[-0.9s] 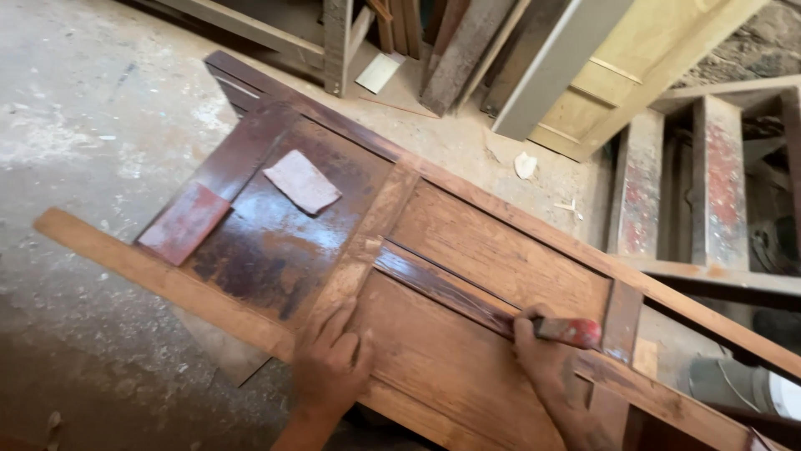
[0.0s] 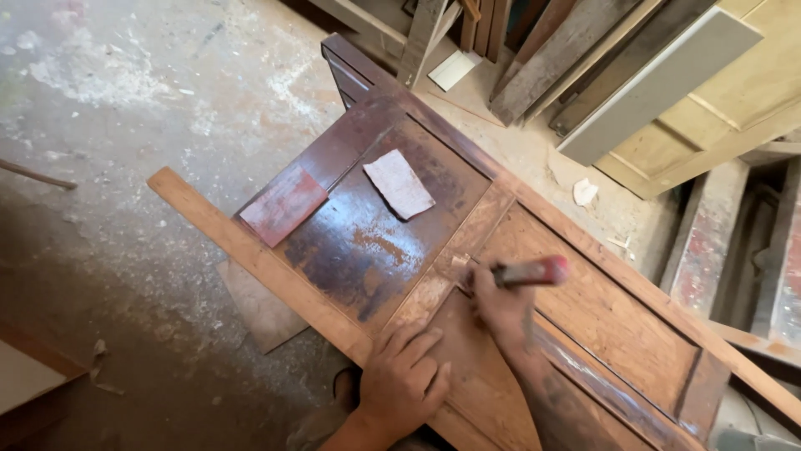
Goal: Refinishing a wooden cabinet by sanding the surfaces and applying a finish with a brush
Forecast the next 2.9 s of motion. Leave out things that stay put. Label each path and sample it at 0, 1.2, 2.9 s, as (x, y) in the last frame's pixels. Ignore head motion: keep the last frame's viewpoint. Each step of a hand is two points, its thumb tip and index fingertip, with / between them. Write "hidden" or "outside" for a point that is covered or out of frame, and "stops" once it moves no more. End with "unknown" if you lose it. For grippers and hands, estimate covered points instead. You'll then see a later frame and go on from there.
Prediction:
red-handled scraping chisel: (527, 272) (536, 276) (638, 393)
left hand: (448, 361)/(431, 369) (448, 361)/(433, 369) (454, 317)/(446, 304)
right hand: (486, 266)/(484, 278) (479, 264)/(478, 272) (614, 371)/(582, 360)

